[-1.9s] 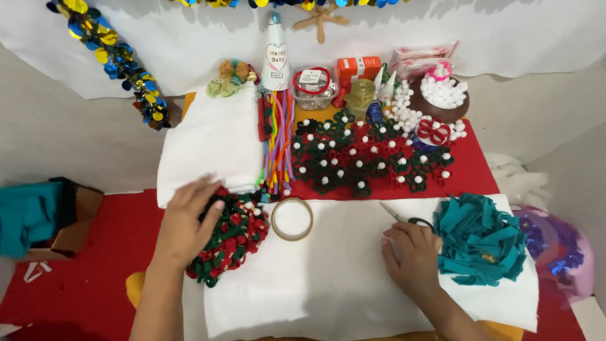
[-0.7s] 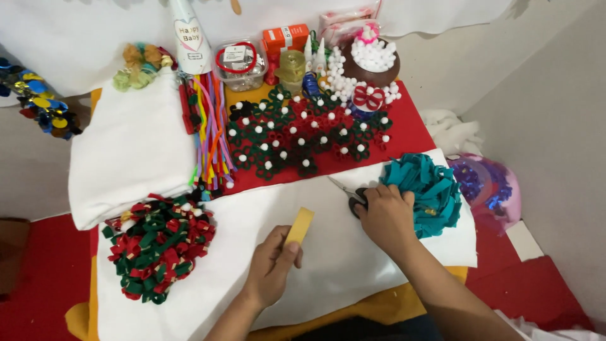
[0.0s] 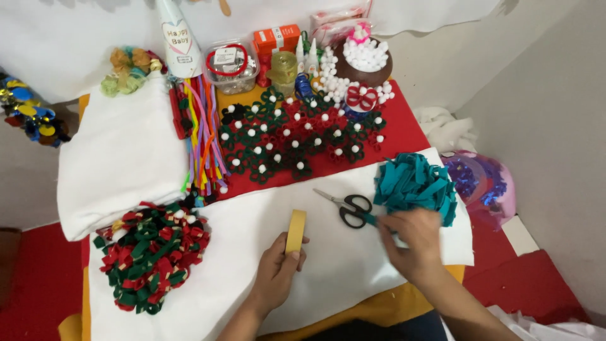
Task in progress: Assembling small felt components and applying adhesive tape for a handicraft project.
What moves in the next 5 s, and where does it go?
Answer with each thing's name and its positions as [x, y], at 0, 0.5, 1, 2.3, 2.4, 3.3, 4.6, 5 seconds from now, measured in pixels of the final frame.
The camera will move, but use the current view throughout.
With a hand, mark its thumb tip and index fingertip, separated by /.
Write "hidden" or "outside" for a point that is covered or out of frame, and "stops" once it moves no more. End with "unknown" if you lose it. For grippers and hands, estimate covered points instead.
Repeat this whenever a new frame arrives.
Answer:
left hand: [294, 249]/[307, 243] [293, 248]/[306, 245] [302, 251]/[310, 249] [302, 254]/[305, 255] [299, 251]/[303, 244] [313, 253]/[310, 259] [315, 255]/[311, 259] [313, 254]/[311, 251]
right hand: [380, 221]/[381, 221] [431, 215]/[433, 213] [529, 173]/[539, 185] [307, 255]/[302, 243] [308, 256]/[300, 244] [328, 224]/[327, 217] [328, 223]/[327, 218] [311, 241]/[308, 243]

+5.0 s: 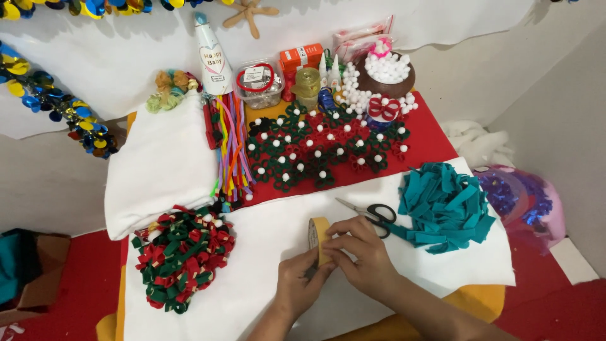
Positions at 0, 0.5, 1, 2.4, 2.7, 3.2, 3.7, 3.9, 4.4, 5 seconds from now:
black-handled scissors: [370, 215] [370, 215] [370, 215] [357, 235] [352, 237] [349, 234] [350, 233] [350, 233] [353, 233] [361, 221]
small piece of yellowish tape: hidden hidden hidden hidden hidden hidden hidden hidden [322, 219] [333, 208]
left hand: [332, 262]/[330, 259] [332, 261]/[331, 261] [324, 252]/[320, 240] [313, 245]/[322, 237] [316, 249]/[300, 225] [319, 253]/[312, 227] [320, 252]/[312, 226] [320, 251]/[314, 226] [320, 251]/[313, 227] [324, 260]/[320, 249]
right hand: [329, 247]/[326, 248] [332, 253]/[332, 258] [329, 242]/[324, 250] [355, 264]/[368, 225] [351, 268]/[369, 236] [348, 263]/[368, 235] [349, 262]/[368, 235] [349, 260]/[371, 238] [352, 257]/[374, 237] [361, 241]/[374, 227]

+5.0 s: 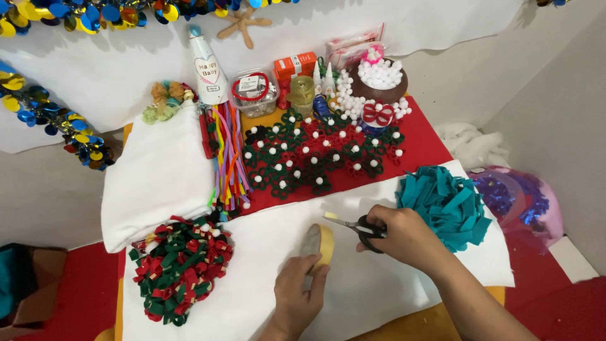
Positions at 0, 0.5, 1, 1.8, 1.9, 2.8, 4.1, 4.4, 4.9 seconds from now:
roll of yellowish tape: [320, 246] [264, 251] stops
black-handled scissors: [359, 228] [356, 238] [351, 258] [354, 233] stops
teal felt strip: [399, 236] [399, 236] [399, 236] [399, 236] [399, 236] [399, 236] [399, 236] [379, 273] [358, 274]
small piece of yellowish tape: [330, 216] [331, 233] [321, 254] [351, 252] [349, 253] [355, 247] [461, 172] [383, 242] [375, 250]
left hand: [323, 268]/[319, 257] [316, 256]/[304, 244] [317, 250]/[315, 248] [314, 260]/[346, 254] [312, 261]/[345, 252] [314, 268]/[347, 250] [355, 270]/[364, 259] [363, 283]/[392, 282] [358, 286]/[360, 284]
right hand: [360, 248]/[372, 233] [368, 251]/[375, 238] [364, 269]/[362, 253] [356, 253]/[352, 241] [356, 253]/[351, 241] [357, 248]/[359, 246] [447, 180]/[443, 183] [390, 240]/[384, 242] [382, 246]/[374, 249]

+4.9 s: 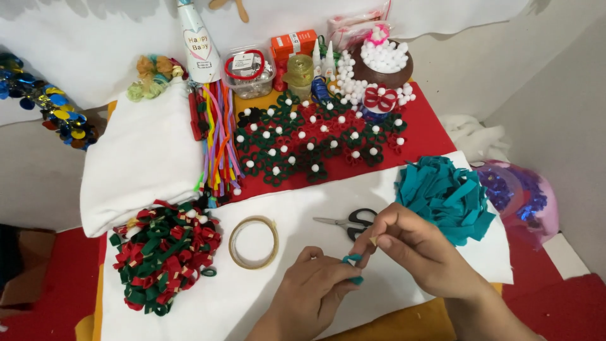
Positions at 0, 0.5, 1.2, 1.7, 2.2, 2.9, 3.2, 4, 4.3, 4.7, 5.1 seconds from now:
teal felt strip: [353, 266] [344, 256] [346, 267] [344, 266] [344, 267] [339, 264] [339, 264] [337, 265] [331, 266] stops
small piece of yellowish tape: [373, 242] [361, 250] [346, 267] [346, 270] [348, 273] [344, 271] [345, 270] [347, 265] [366, 255] [366, 248] [363, 246]
left hand: [352, 278]/[354, 276] [341, 269]/[347, 257] [343, 278]/[341, 271] [345, 282]/[341, 274] [347, 280]/[341, 275] [341, 275]/[335, 270] [341, 278]/[337, 270] [337, 275]/[334, 274] [334, 276]/[328, 273] [334, 279]/[328, 271] [337, 282]/[329, 273]
right hand: [380, 237]/[372, 241] [367, 249]/[364, 252] [356, 268]/[350, 264] [356, 273]/[351, 270] [355, 274]/[350, 273] [352, 275]/[346, 268] [351, 278]/[347, 269] [359, 264]/[352, 257] [372, 253]/[372, 244] [349, 276]/[373, 242] [347, 269]/[371, 242]

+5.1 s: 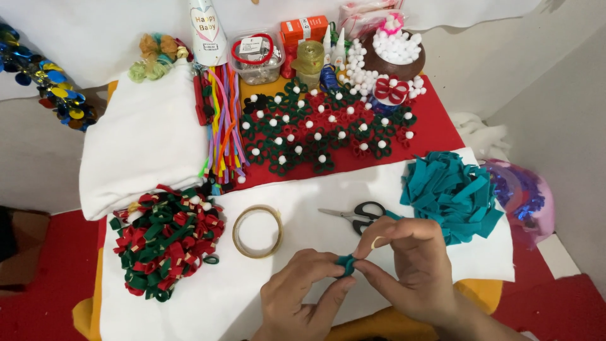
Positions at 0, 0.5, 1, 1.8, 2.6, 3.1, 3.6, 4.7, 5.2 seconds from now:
black-handled scissors: [355, 216] [355, 216] [355, 216] [355, 216] [355, 216] [355, 216] [354, 221] [393, 214] [397, 215]
teal felt strip: [347, 264] [342, 262] [345, 256] [346, 260] [322, 252] [315, 257] stops
small piece of yellowish tape: [378, 242] [374, 245] [365, 270] [348, 267] [357, 226] [339, 236] [323, 210] [354, 230] [362, 231]
left hand: [350, 278]/[341, 268] [345, 270]/[340, 252] [338, 263]/[339, 257] [338, 267]/[343, 261] [322, 257]/[319, 250] [333, 242]/[333, 243] [309, 239]/[321, 217] [322, 268]/[349, 233] [336, 273]/[357, 234]
right hand: [359, 265]/[388, 239] [359, 268]/[387, 240] [373, 266]/[369, 262] [351, 261]/[356, 253] [376, 227]/[363, 222] [360, 238]/[340, 234] [364, 232]/[369, 216] [365, 235]/[382, 225] [366, 235]/[381, 222]

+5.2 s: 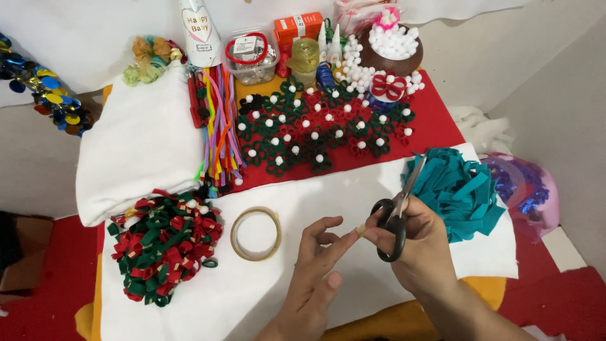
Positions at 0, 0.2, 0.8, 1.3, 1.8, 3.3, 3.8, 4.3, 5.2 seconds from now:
black-handled scissors: [397, 212] [402, 214] [382, 220] [354, 268] [354, 262] [351, 257] [361, 224] stops
small piece of yellowish tape: [361, 229] [365, 229] [346, 233] [329, 218] [334, 225] [333, 218] [330, 222] [333, 247] [327, 239]
left hand: [334, 272]/[355, 232] [340, 260]/[333, 217] [341, 240]/[340, 242] [323, 226]/[326, 230] [332, 230]/[332, 235] [334, 227]/[334, 232] [328, 231]/[329, 232] [330, 250]/[332, 252] [325, 242]/[325, 240]
right hand: [366, 233]/[381, 219] [369, 230]/[393, 221] [356, 241]/[376, 227] [361, 298]/[345, 271] [359, 284]/[346, 271] [346, 284]/[361, 267] [356, 248]/[378, 233] [366, 228]/[363, 227] [355, 204]/[358, 204]

